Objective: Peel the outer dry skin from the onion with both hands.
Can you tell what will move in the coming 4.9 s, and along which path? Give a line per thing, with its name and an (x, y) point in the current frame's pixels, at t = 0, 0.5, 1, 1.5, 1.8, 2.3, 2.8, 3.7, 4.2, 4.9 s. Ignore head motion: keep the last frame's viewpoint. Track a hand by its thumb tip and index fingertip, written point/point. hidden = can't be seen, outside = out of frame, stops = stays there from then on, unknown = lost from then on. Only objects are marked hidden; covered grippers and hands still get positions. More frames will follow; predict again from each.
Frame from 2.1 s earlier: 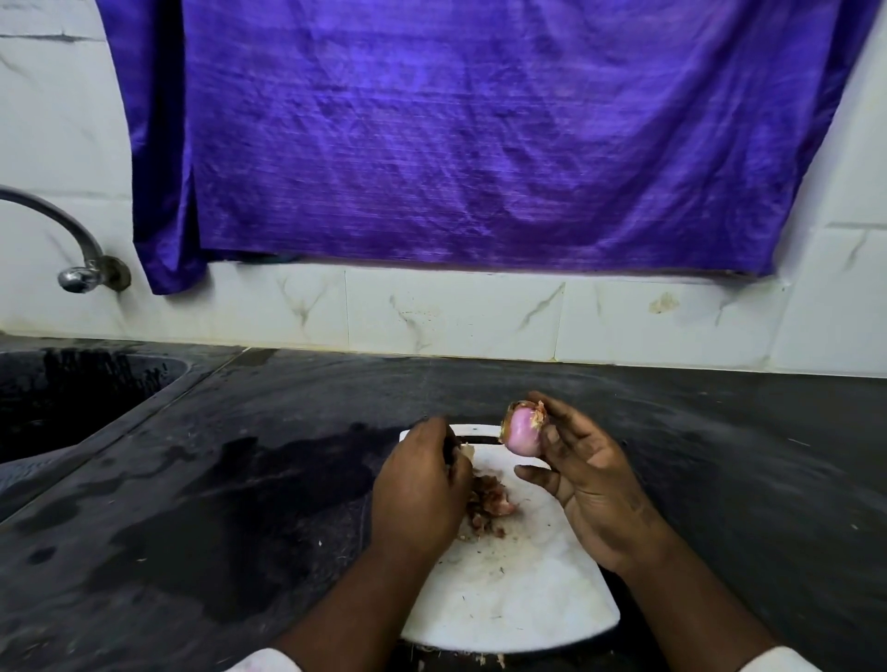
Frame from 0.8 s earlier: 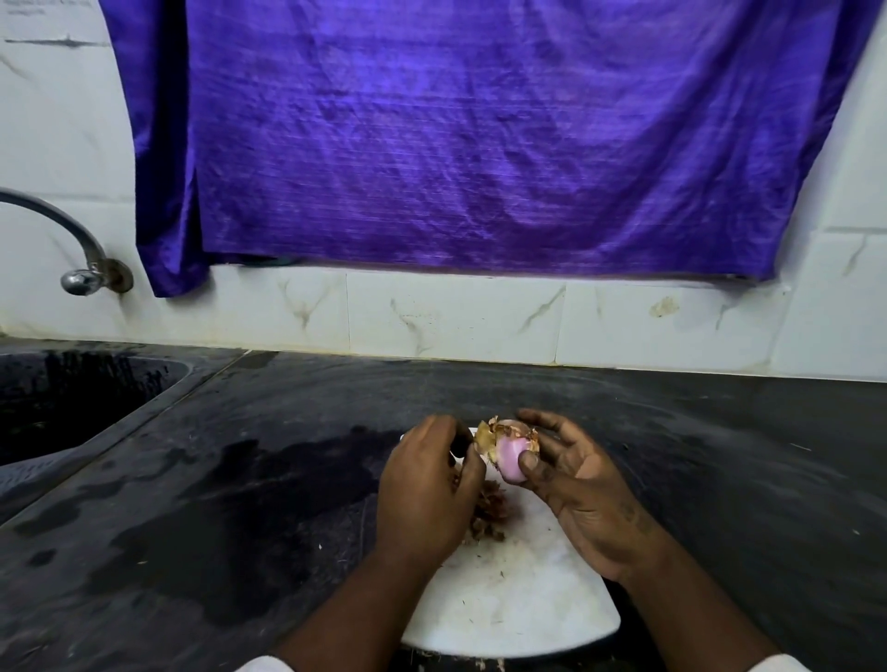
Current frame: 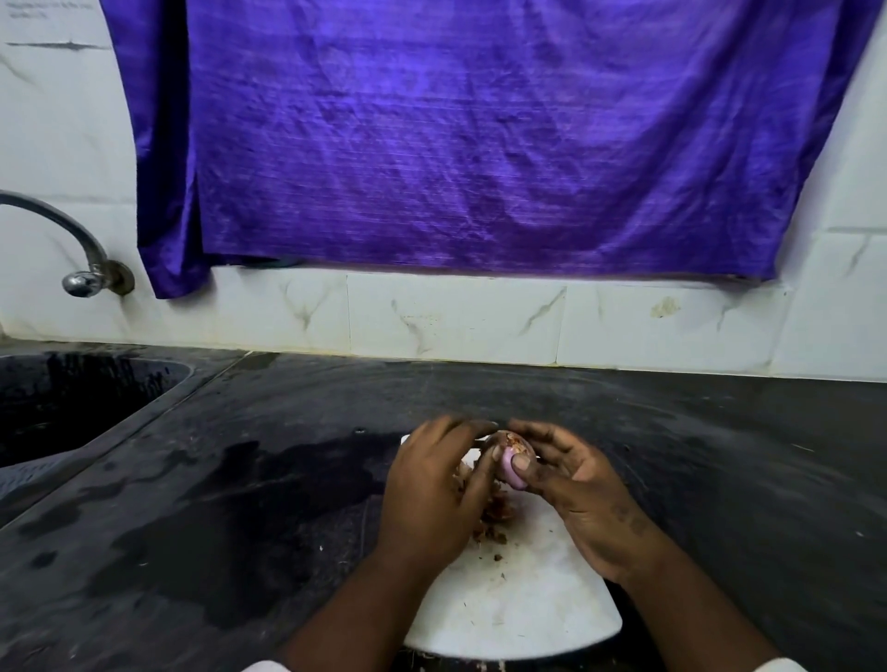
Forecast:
small red onion: (514, 461) (511, 464) (517, 451) (518, 457) (515, 453) (524, 444) (516, 451) (522, 460) (513, 465) (513, 462)
left hand: (494, 444)/(497, 430) (481, 445)/(484, 445) (450, 441)/(455, 452) (501, 463)/(508, 419) (486, 449)/(492, 434) (469, 471)/(487, 456) (485, 446)/(482, 471) (496, 452)/(506, 436) (477, 443)/(487, 445) (485, 441)/(486, 445)
right hand: (516, 462)/(511, 426) (510, 471)/(508, 430) (523, 455)/(517, 419) (531, 455)/(516, 422) (518, 465)/(515, 422) (541, 441)/(522, 412) (529, 448)/(515, 417) (510, 472)/(514, 428) (503, 486)/(505, 436) (506, 485)/(507, 428)

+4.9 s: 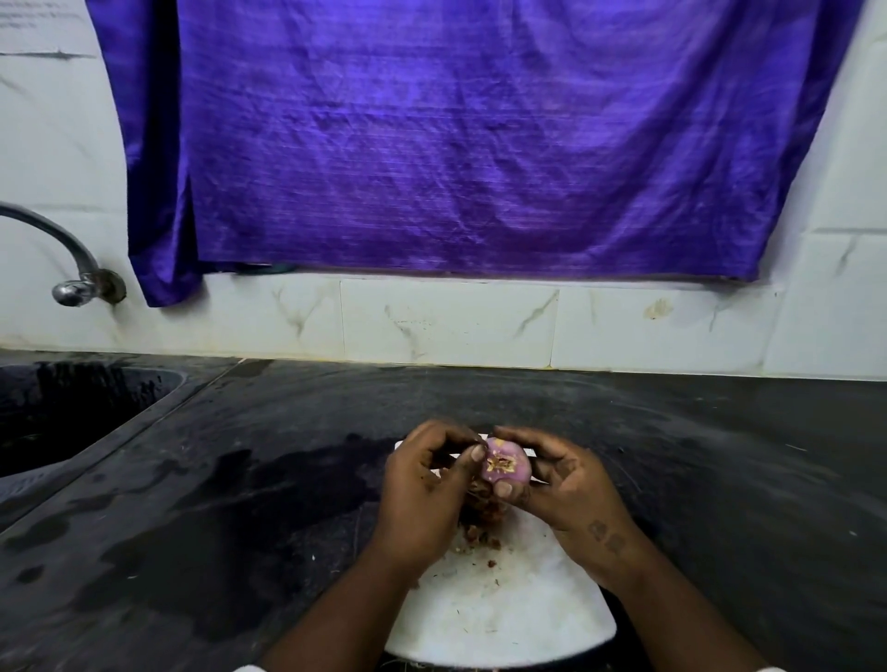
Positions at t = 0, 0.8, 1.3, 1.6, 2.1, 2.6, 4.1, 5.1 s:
left hand: (478, 446)/(478, 449) (448, 472)/(472, 451) (496, 464)/(495, 445) (494, 468)/(492, 451) (495, 473)/(492, 458) (495, 465)/(494, 455) (486, 447)/(491, 479) (485, 451)/(471, 474)
right hand: (498, 490)/(499, 433) (507, 474)/(507, 426) (512, 465)/(503, 429) (505, 462)/(500, 429) (506, 471)/(500, 432) (506, 480)/(507, 433) (490, 499)/(506, 440) (498, 489)/(508, 432)

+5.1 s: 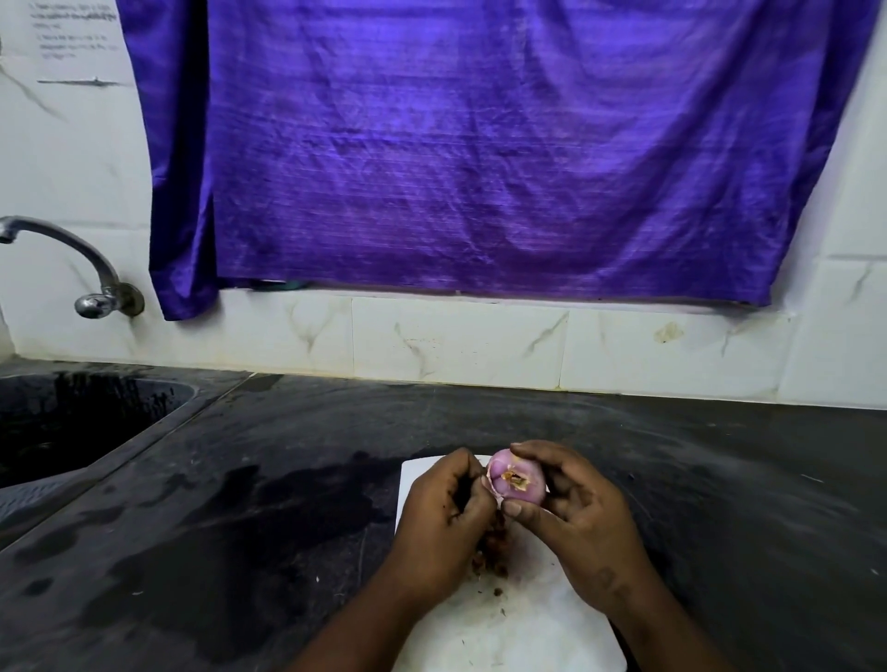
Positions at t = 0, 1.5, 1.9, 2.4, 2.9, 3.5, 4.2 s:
small red onion: (517, 479) (516, 485) (527, 474) (537, 462) (512, 492) (514, 492) (510, 484)
left hand: (493, 476)/(479, 499) (489, 484)/(490, 475) (504, 495)/(504, 495) (485, 497)/(501, 489) (496, 473)/(505, 490) (484, 493)/(505, 474) (460, 468)/(469, 479)
right hand: (506, 515)/(517, 457) (524, 482)/(514, 460) (542, 467)/(527, 462) (560, 456)/(542, 449) (516, 491)/(515, 470) (515, 515)/(520, 475) (510, 520)/(514, 459)

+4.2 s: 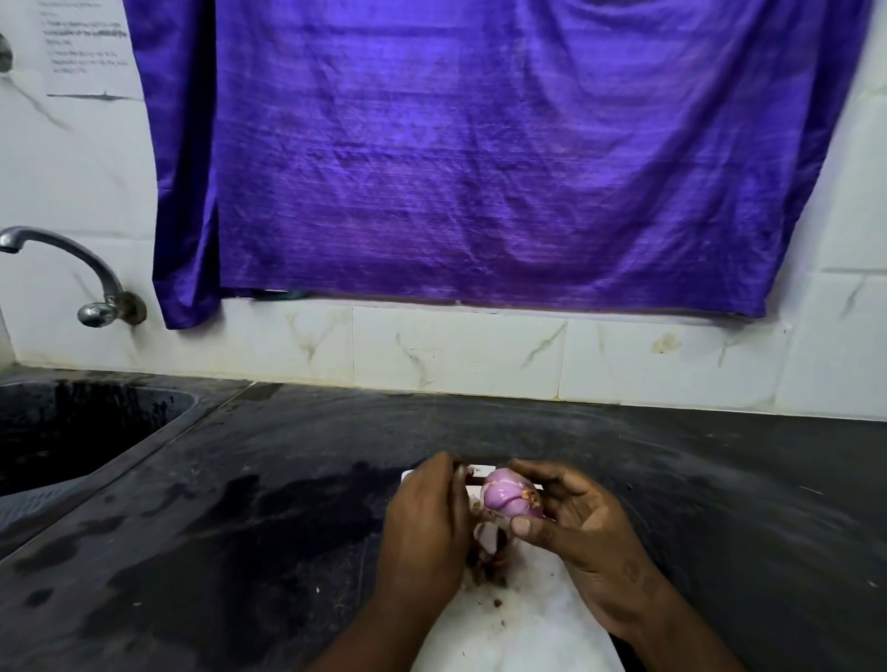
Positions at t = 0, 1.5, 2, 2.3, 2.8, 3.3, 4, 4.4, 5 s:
left hand: (460, 478)/(469, 489) (504, 496)/(516, 472) (510, 514)/(515, 489) (484, 485)/(482, 508) (487, 477)/(493, 490) (491, 484)/(481, 513) (461, 468)/(461, 487) (455, 474)/(464, 476) (490, 483)/(488, 520)
right hand: (509, 530)/(514, 469) (514, 533)/(523, 479) (515, 537)/(520, 483) (508, 537)/(510, 483) (511, 526)/(514, 463) (494, 541)/(502, 481) (505, 516)/(520, 460) (517, 517)/(515, 462) (502, 535)/(527, 483)

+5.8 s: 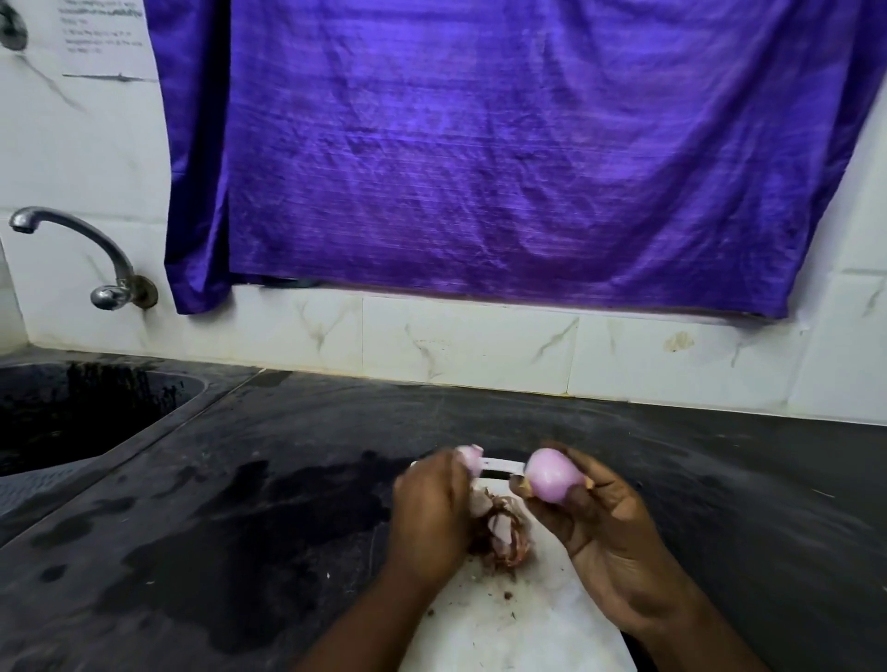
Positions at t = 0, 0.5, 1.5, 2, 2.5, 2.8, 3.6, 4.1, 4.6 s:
small red onion: (553, 475) (550, 465) (532, 481) (535, 482) (539, 482) (536, 483) (528, 486) (538, 483) (530, 489)
left hand: (461, 450)/(478, 470) (504, 483)/(507, 473) (522, 491)/(526, 467) (507, 478)/(519, 470) (493, 471)/(500, 475) (504, 486)/(509, 489) (500, 498)/(493, 500) (513, 485)/(508, 500) (505, 499)/(502, 501)
right hand: (563, 514)/(539, 459) (572, 468)/(539, 455) (550, 476)/(532, 465) (543, 501)/(540, 469) (546, 489)/(546, 469) (535, 493)/(548, 472) (519, 502)/(543, 474) (543, 488)/(549, 467) (522, 501)/(544, 480)

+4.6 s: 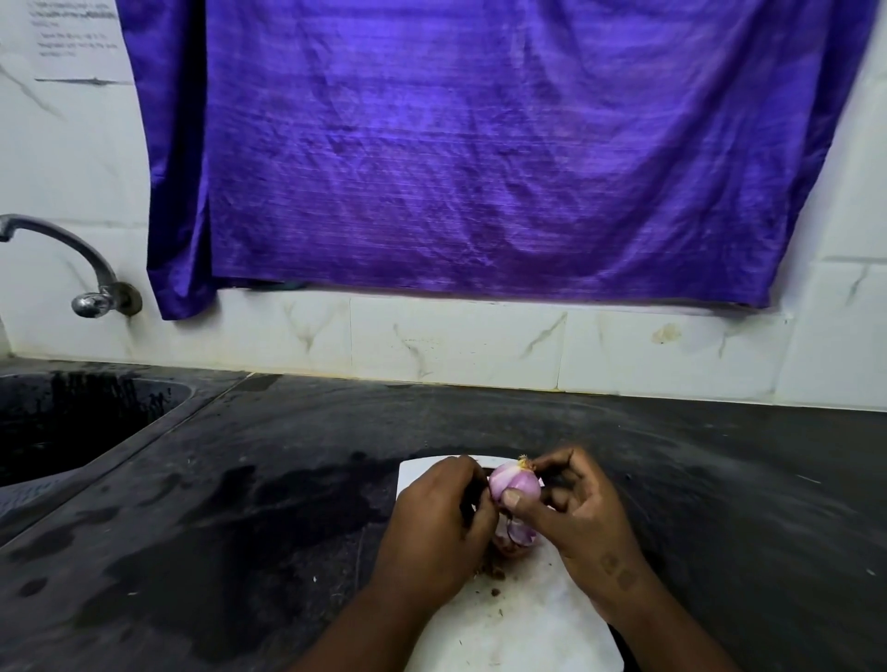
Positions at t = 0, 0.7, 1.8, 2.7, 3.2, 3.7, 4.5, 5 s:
small red onion: (516, 485) (519, 488) (537, 477) (512, 484) (516, 482) (539, 493) (514, 492) (520, 484)
left hand: (490, 496)/(488, 498) (493, 496)/(486, 500) (475, 477)/(464, 495) (494, 489)/(492, 494) (477, 487)/(477, 490) (435, 470)/(436, 486) (489, 477)/(491, 481) (487, 470)/(507, 456)
right hand: (507, 498)/(530, 476) (525, 492)/(531, 471) (535, 475)/(529, 467) (496, 505)/(523, 471) (514, 507)/(523, 466) (546, 485)/(528, 475) (508, 515)/(516, 464) (516, 512)/(517, 455)

